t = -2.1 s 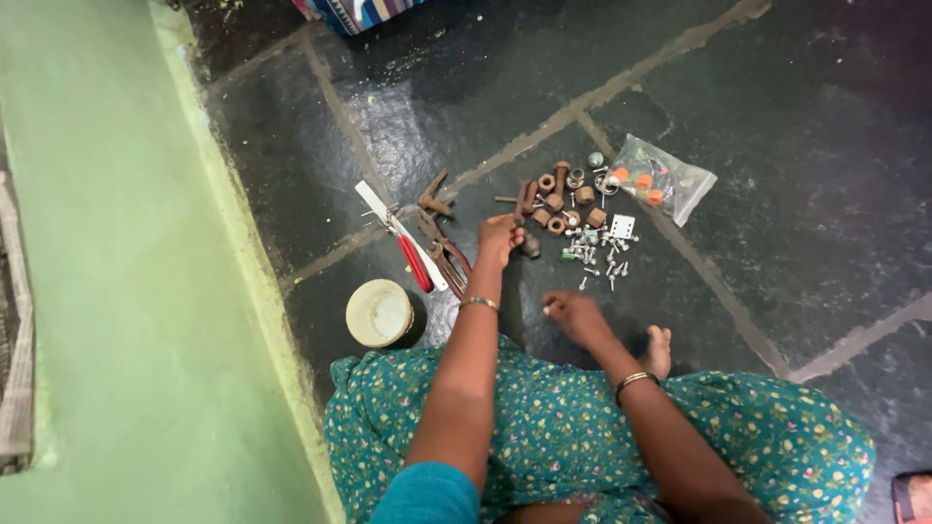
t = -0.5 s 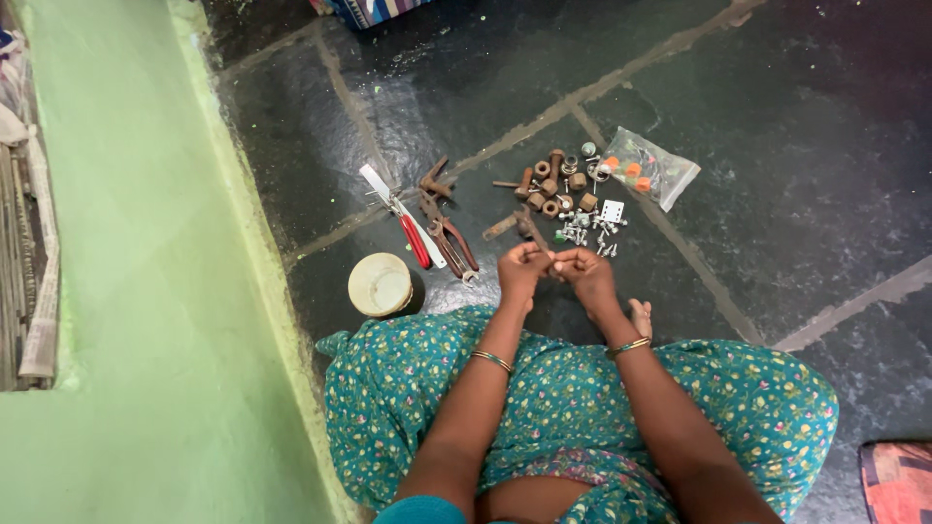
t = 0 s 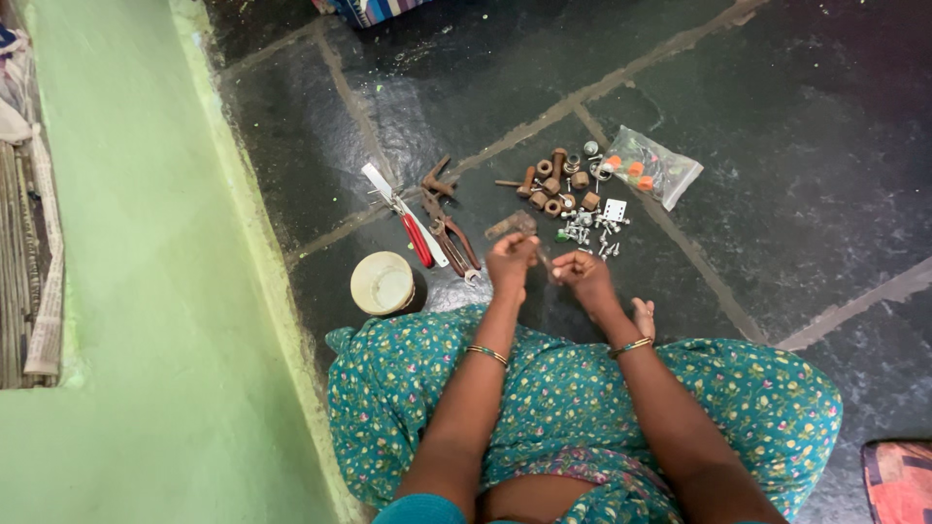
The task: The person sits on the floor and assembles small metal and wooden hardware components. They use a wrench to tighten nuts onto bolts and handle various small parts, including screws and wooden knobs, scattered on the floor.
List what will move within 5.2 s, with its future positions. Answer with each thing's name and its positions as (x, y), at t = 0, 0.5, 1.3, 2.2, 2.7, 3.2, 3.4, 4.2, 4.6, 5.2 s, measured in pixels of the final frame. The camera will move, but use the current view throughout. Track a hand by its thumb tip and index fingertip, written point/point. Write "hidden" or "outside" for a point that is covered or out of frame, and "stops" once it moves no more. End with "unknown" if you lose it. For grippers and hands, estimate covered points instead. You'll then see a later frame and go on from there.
rusty wrench: (540, 255) (539, 254) (540, 245) (538, 247) (541, 242) (502, 235) (457, 245) (446, 256) (443, 253) (454, 264)
dark metal pipe elbow: (526, 224) (526, 224) (526, 224) (526, 224) (526, 224) (526, 224) (526, 224) (526, 224) (526, 224) (533, 244)
left hand: (534, 239)/(528, 236) (534, 244)/(528, 240) (548, 255)/(541, 244) (541, 248)/(535, 239) (552, 253)/(547, 242) (515, 246)/(509, 238) (480, 251)/(477, 242) (461, 265)/(453, 258) (463, 260)/(447, 256) (543, 248)/(537, 221)
right hand: (556, 271)/(555, 263) (553, 273)/(551, 267) (558, 271)/(556, 265) (554, 275)/(553, 265) (558, 272)/(558, 264) (553, 282)/(552, 272) (552, 283)/(550, 272) stops

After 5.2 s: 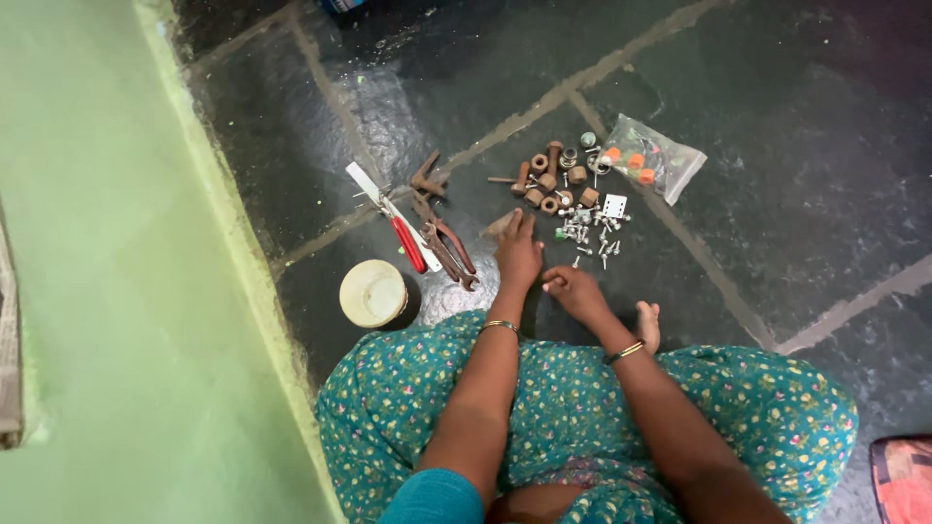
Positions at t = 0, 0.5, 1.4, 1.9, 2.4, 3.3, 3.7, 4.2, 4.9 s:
dark metal pipe elbow: (527, 240) (533, 254) (558, 265) (558, 267) (544, 254) (542, 264) (566, 251) (550, 262) (549, 262)
brass and chrome tap valve: (568, 157) (568, 157) (568, 157) (568, 157) (568, 157) (576, 175) (590, 244) (577, 276) (566, 261)
left hand: (538, 244)/(531, 217) (545, 256)/(542, 245) (551, 269)/(554, 257) (528, 252)/(529, 245) (530, 245)/(531, 244) (534, 247)/(532, 241) (562, 258)/(558, 238) (555, 264)/(560, 269) (547, 253)/(550, 257)
right hand: (546, 287)/(547, 276) (550, 283)/(557, 258) (556, 267)/(560, 269) (550, 279)/(559, 267) (536, 253)/(540, 242) (579, 179)/(581, 167) (592, 243)/(587, 241) (579, 286)/(579, 264) (572, 270)/(574, 256)

